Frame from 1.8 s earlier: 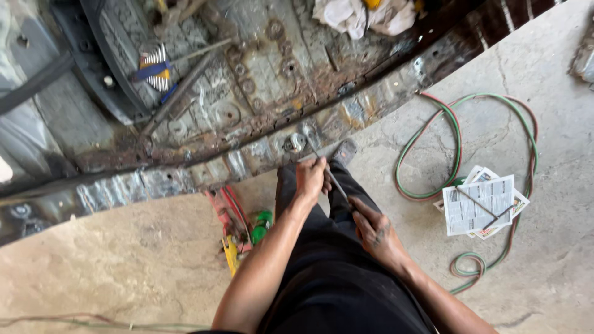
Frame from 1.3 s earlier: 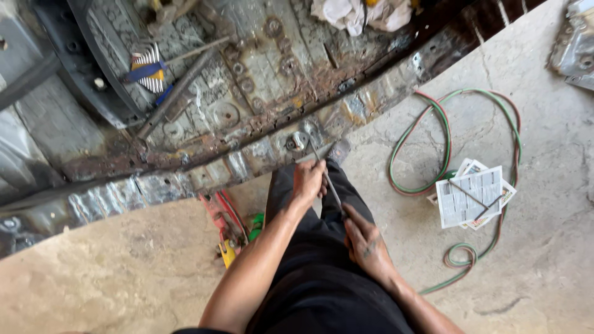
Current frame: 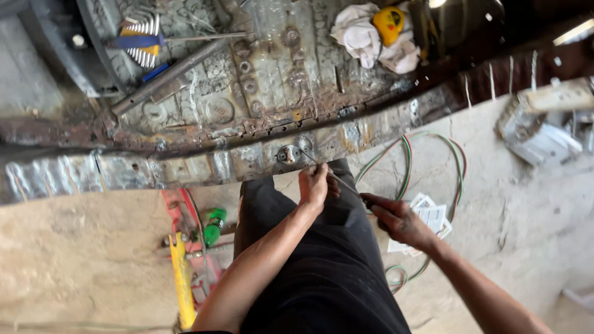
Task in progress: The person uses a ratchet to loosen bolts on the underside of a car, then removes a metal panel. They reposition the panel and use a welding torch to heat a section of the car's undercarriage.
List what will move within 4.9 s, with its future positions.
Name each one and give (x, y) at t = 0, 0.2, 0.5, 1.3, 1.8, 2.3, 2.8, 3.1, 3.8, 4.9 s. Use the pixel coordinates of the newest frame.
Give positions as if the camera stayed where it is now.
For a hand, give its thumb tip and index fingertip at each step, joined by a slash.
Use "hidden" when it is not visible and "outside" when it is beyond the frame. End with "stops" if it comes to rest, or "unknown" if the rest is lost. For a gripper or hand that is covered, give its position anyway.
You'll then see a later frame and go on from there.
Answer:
long screwdriver with black and red handle: (351, 189) (351, 186) (353, 176) (344, 169) (348, 170) (350, 174) (343, 154) (332, 137) (338, 142) (342, 194)
left hand: (323, 163)/(330, 173) (316, 161)/(324, 169) (314, 160)/(322, 167) (304, 157)/(314, 164) (306, 157)/(318, 166) (309, 160)/(319, 169) (302, 149)/(314, 154) (295, 143)/(310, 147) (299, 146)/(313, 150) (312, 170)/(320, 180)
right hand: (373, 208)/(361, 194) (374, 199)/(361, 187) (380, 182)/(365, 171) (371, 175)/(355, 166) (373, 172)/(356, 164) (375, 175)/(358, 168) (367, 154)/(353, 149) (357, 130)/(343, 131) (368, 138)/(350, 136) (371, 206)/(355, 199)

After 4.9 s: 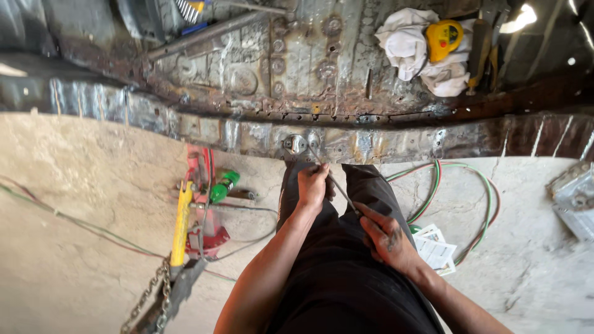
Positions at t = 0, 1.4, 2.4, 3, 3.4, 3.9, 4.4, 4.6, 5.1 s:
long screwdriver with black and red handle: (346, 198) (246, 179) (243, 167) (242, 173) (249, 174) (243, 172) (258, 186) (271, 201) (316, 208)
left hand: (327, 164)/(331, 176) (276, 155)/(271, 157) (279, 155)/(276, 156) (280, 156)/(277, 156) (280, 156)/(279, 157) (283, 152)/(281, 151) (284, 165)/(277, 170) (293, 173)/(288, 181) (314, 178)/(315, 186)
right hand: (367, 220)/(356, 207) (238, 182)/(229, 184) (237, 170)/(232, 164) (239, 173)/(231, 170) (242, 177)/(232, 176) (242, 172)/(235, 170) (245, 196)/(240, 188) (258, 217)/(271, 205) (317, 236)/(319, 216)

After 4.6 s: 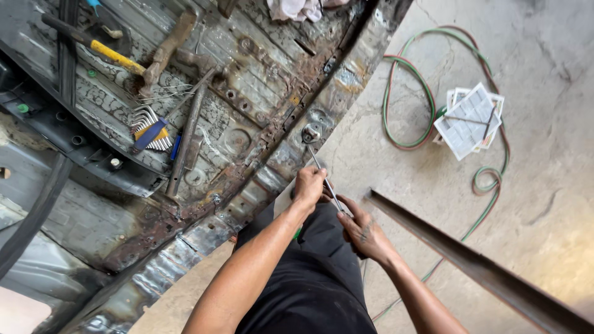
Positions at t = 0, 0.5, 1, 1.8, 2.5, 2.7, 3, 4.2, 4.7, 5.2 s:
long screwdriver with black and red handle: (334, 198) (365, 163) (355, 156) (371, 134) (344, 175) (337, 185) (330, 186) (327, 188) (340, 182) (359, 154)
left hand: (323, 167)/(326, 176) (338, 153)/(345, 156) (325, 151)/(332, 152) (340, 138)/(347, 139) (332, 151)/(337, 158) (330, 154)/(334, 167) (329, 154)/(330, 165) (328, 162)/(326, 173) (332, 153)/(335, 166) (334, 135)/(343, 141)
right hand: (341, 212)/(338, 197) (390, 173)/(373, 162) (379, 158)/(360, 151) (393, 134)/(371, 129) (356, 194)/(349, 179) (342, 202)/(338, 185) (335, 208)/(333, 190) (328, 213)/(330, 195) (349, 203)/(342, 189) (377, 164)/(364, 153)

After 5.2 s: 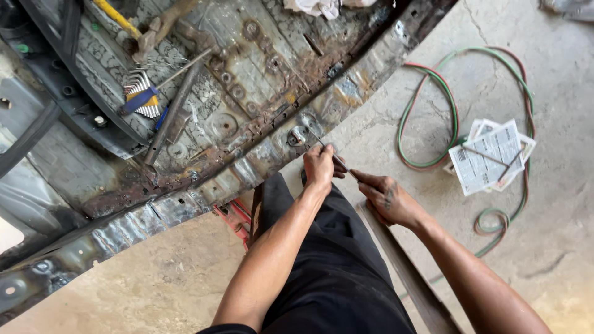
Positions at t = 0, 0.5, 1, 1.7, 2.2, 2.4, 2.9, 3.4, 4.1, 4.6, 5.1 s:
long screwdriver with black and red handle: (347, 168) (360, 146) (363, 133) (362, 125) (354, 124) (354, 123) (359, 122) (357, 123) (359, 121) (378, 132) (407, 100)
left hand: (330, 142)/(337, 149) (332, 130)/(340, 135) (336, 121)/(347, 128) (330, 131)/(338, 134) (320, 132)/(329, 134) (320, 131)/(329, 132) (319, 129)/(331, 132) (320, 129)/(333, 132) (320, 127)/(330, 129) (332, 129)/(342, 133) (310, 177)/(320, 181)
right hand: (360, 184)/(351, 169) (380, 158)/(367, 148) (389, 142)/(369, 134) (386, 125)/(367, 126) (373, 122)/(355, 125) (372, 118)/(355, 124) (370, 118)/(355, 124) (373, 121)/(356, 124) (373, 122)/(354, 125) (390, 128)/(371, 130) (421, 111)/(411, 103)

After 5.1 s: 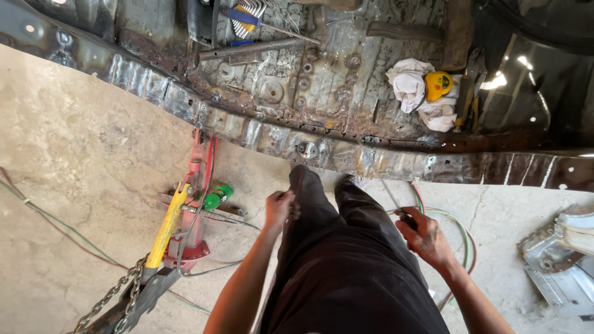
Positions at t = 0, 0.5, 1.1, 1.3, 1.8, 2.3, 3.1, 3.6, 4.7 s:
long screwdriver with black and red handle: (399, 210) (406, 235) (391, 255) (395, 252) (394, 142) (383, 87) stops
left hand: (292, 187)/(295, 196) (282, 165)/(286, 166) (296, 149)/(305, 161) (294, 163)/(299, 172) (292, 215)/(293, 212) (328, 278)/(330, 276) (385, 285)/(386, 276) (361, 248)/(360, 247) (361, 164)/(363, 160)
right hand: (399, 225)/(398, 214) (414, 271)/(419, 262) (390, 288)/(396, 284) (391, 285)/(398, 280) (397, 154)/(399, 140) (381, 144)/(382, 123) (371, 176)/(382, 142) (378, 178)/(377, 144) (416, 148)/(406, 131)

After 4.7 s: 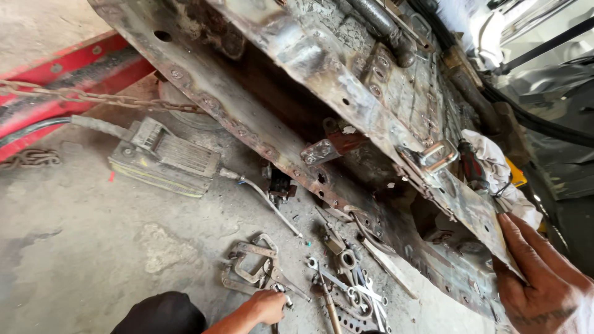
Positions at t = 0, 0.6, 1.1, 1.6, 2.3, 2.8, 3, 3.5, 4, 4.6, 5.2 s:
small metal bolt: hidden hidden (299, 147) (263, 136) (223, 113) hidden hidden hidden hidden hidden hidden
left hand: (282, 314)/(283, 307) (281, 277)/(278, 275) (293, 159)/(289, 138) (263, 146)/(253, 135) (234, 128)/(205, 132) (212, 121)/(222, 76) (176, 105)/(190, 69) (141, 80)/(163, 29) (164, 81)/(183, 40) (209, 103)/(218, 49) (242, 118)/(243, 91)
right hand: (503, 255)/(501, 218) (490, 265)/(494, 216) (470, 264)/(476, 209) (453, 255)/(472, 206) (380, 238)/(383, 244) (354, 251)/(356, 266) (345, 260)/(350, 247) (327, 285)/(343, 238) (337, 282)/(352, 243) (366, 261)/(394, 239) (371, 253)/(393, 235)

